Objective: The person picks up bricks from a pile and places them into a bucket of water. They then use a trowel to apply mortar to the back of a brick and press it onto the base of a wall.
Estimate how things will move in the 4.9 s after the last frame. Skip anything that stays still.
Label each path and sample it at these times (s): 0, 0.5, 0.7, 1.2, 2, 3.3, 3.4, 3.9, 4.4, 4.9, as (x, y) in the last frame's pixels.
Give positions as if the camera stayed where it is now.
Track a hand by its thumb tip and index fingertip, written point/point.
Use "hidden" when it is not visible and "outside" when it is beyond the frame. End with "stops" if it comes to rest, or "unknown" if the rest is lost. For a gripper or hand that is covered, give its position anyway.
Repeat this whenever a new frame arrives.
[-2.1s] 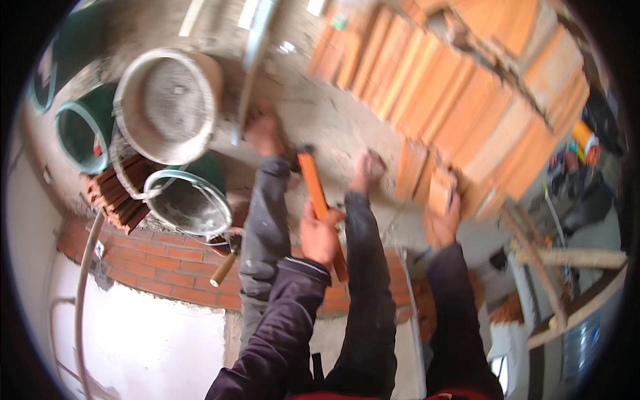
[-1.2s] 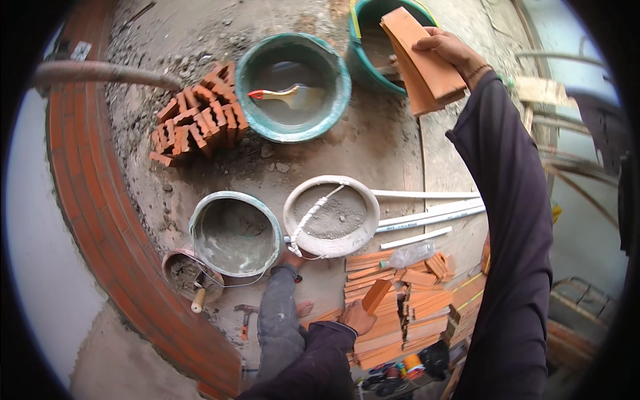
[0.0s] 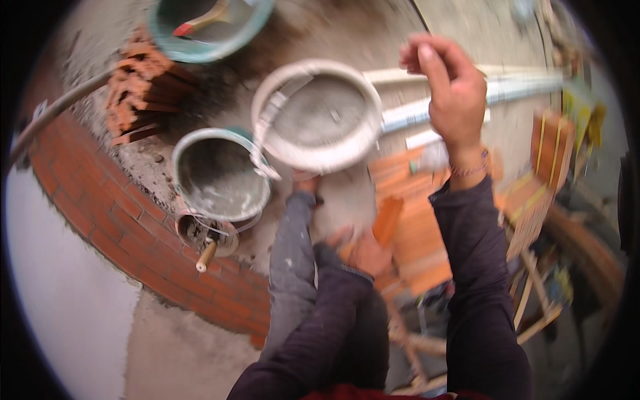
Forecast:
pair of thin orange bricks: (384, 226) (340, 255) (336, 259) (330, 260) (332, 260) (364, 234) (373, 231) (401, 206) (409, 207) (402, 219)
bunch of thin orange bricks: (366, 253) (366, 253) (366, 253) (365, 249) (366, 260) (479, 222) (511, 141) hidden outside outside
left hand: (386, 243)/(373, 233) (351, 257)/(345, 251) (344, 262)/(339, 257) (335, 265)/(330, 260) (337, 266)/(332, 261) (376, 245)/(361, 231) (383, 246)/(367, 233) (410, 229)/(392, 213) (417, 231)/(400, 215) (410, 239)/(394, 222)
right hand: (424, 46)/(411, 43) (355, 267)/(366, 266) (353, 254)/(371, 259) (345, 246)/(357, 250) (351, 257)/(365, 255) (474, 237)/(478, 195) (514, 163)/(516, 107) unknown

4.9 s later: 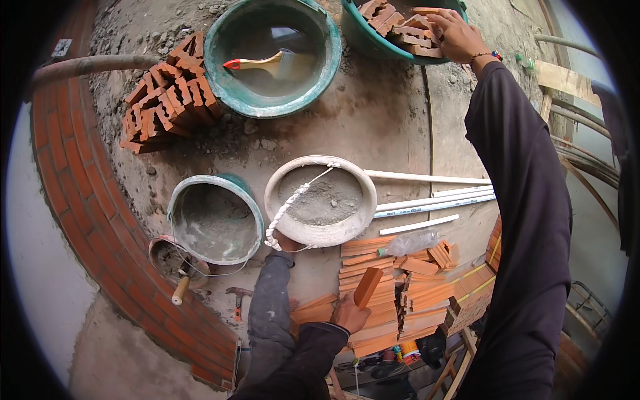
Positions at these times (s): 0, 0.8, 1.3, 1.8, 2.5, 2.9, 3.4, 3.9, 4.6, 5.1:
pair of thin orange bricks: (364, 291) (308, 307) (294, 315) (292, 316) (290, 317) (292, 317) (292, 318) (295, 318) (299, 314) (313, 303)
bunch of thin orange bricks: hidden (325, 317) (325, 317) (325, 318) (318, 315) (322, 322) (316, 312) (319, 309) (311, 318) (360, 340)
left hand: (368, 308)/(357, 293) (319, 312)/(309, 300) (299, 321)/(295, 315) (296, 321)/(292, 315) (294, 321)/(290, 316) (295, 322)/(292, 317) (296, 323)/(293, 317) (299, 325)/(296, 316) (306, 321)/(302, 314) (323, 315)/(313, 301)
right hand: (443, 32)/(430, 16) (330, 330)/(332, 327) (307, 302)/(323, 316) (308, 302)/(316, 309) (305, 302)/(307, 308) (301, 309)/(305, 308) (299, 298)/(311, 298) (297, 297)/(309, 297) (302, 316)/(311, 306) (352, 341)/(360, 318)

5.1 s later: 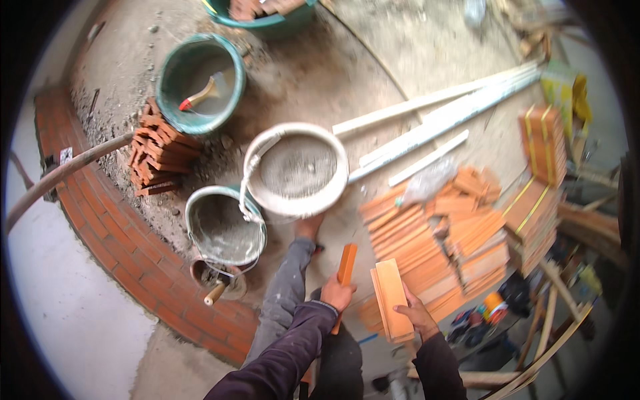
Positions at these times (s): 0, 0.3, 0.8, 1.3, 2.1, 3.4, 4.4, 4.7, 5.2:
pair of thin orange bricks: (344, 275) (369, 257) (398, 233) (393, 223) (364, 268) (342, 288) (351, 290) stops
bunch of thin orange bricks: (392, 300) (406, 87) outside outside hidden hidden hidden hidden hidden
left hand: (356, 284)/(346, 274) (374, 274)/(360, 266) (401, 256)/(389, 248) (399, 244)/(388, 235) (373, 277)/(359, 271) (346, 293)/(343, 284) (356, 293)/(351, 284) stops
right hand: (397, 307)/(404, 279) (414, 115)/(412, 52) outside outside (420, 277)/(416, 275) (403, 323)/(417, 331) (404, 325)/(413, 323) stops

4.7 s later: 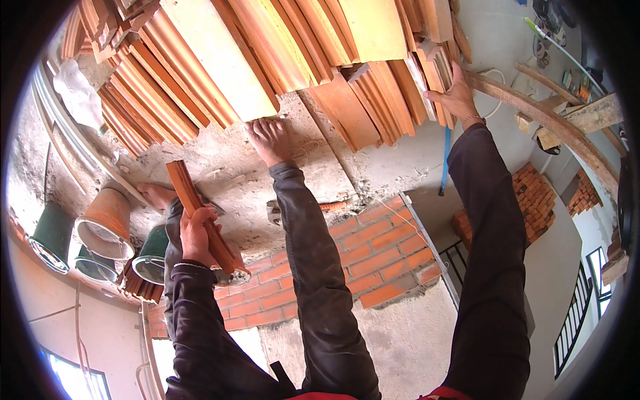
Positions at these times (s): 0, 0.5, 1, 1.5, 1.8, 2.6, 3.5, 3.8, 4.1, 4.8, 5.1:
pair of thin orange bricks: (200, 214) (200, 215) (203, 210) (194, 219) (185, 208) (91, 205) (86, 199) (98, 202) (146, 220) (197, 225) (201, 223)
bunch of thin orange bricks: (438, 82) (436, 82) (435, 97) (345, 214) (172, 270) (38, 255) (39, 239) (41, 264) hidden hidden hidden
left hand: (207, 209)/(202, 198) (208, 210)/(204, 201) (208, 214)/(203, 203) (202, 214)/(202, 211) (190, 213)/(192, 206) (89, 226)/(104, 202) (79, 222)/(97, 197) (95, 222)/(112, 203) (140, 219)/(146, 213) (201, 218)/(200, 211) (210, 218)/(207, 212)
right hand: (428, 92)/(448, 64) (428, 90)/(449, 65) (418, 109)/(434, 91) (351, 231)/(330, 198) (182, 308)/(182, 253) (38, 254)/(35, 256) (33, 240)/(37, 245) (40, 261)/(39, 262) (87, 183)/(91, 177) (328, 130)/(362, 101) (330, 120)/(366, 102)

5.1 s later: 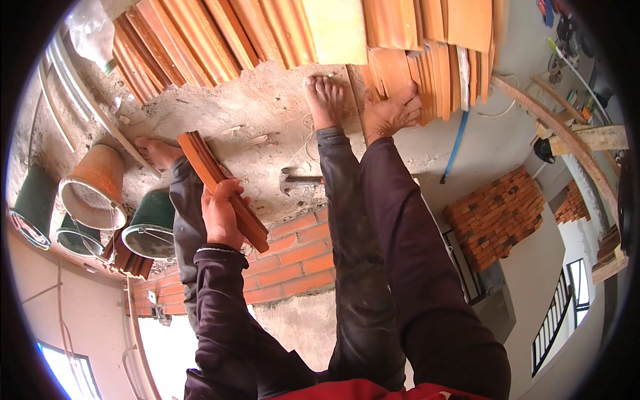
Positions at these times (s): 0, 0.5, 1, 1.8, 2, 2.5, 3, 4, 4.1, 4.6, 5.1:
bunch of thin orange bricks: (390, 75) (390, 71) (388, 75) (388, 91) (388, 92) (383, 92) (382, 91) (382, 95) (382, 94) (395, 112) (401, 175)
left hand: (233, 182)/(228, 175) (236, 183)/(230, 176) (237, 181)/(231, 173) (233, 179)/(228, 173) (234, 179)/(228, 171) (232, 178)/(224, 164) (233, 180)/(227, 171) (242, 184)/(238, 180) (242, 184)/(238, 181) (234, 180)/(230, 175) (221, 202)/(215, 182)
right hand: (370, 93)/(413, 83) (369, 68)/(406, 50) (370, 77)/(406, 70) (405, 118)/(392, 112) (403, 119)/(390, 114) (400, 118)/(388, 107) (395, 119)/(388, 108) (394, 131)/(386, 113) (393, 131)/(386, 113) (419, 143)/(424, 136) (441, 211)/(468, 181)

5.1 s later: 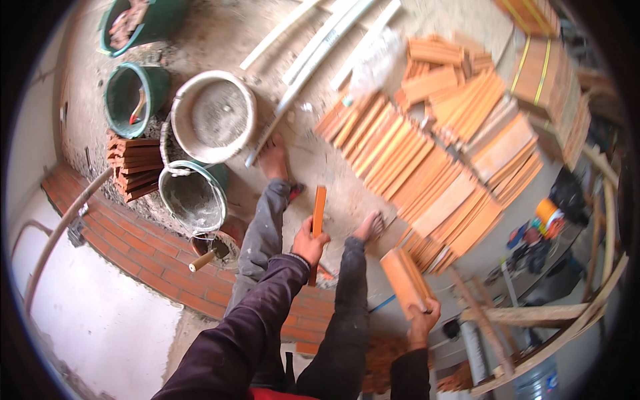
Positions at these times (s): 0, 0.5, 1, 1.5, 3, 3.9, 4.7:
pair of thin orange bricks: (317, 225) (174, 213) (260, 278) (377, 259) (244, 122) (260, 137) (261, 142)
bunch of thin orange bricks: (407, 283) (323, 59) hidden (99, 21) (99, 17) outside (113, 0)
left hand: (326, 237)/(318, 221) (185, 240)/(176, 208) (273, 296)/(267, 287) (394, 266)/(392, 258) (251, 113)/(244, 144) (268, 126)/(263, 157) (267, 128)/(264, 157)
right hand: (411, 307)/(428, 299) (381, 135)/(439, 57) unknown

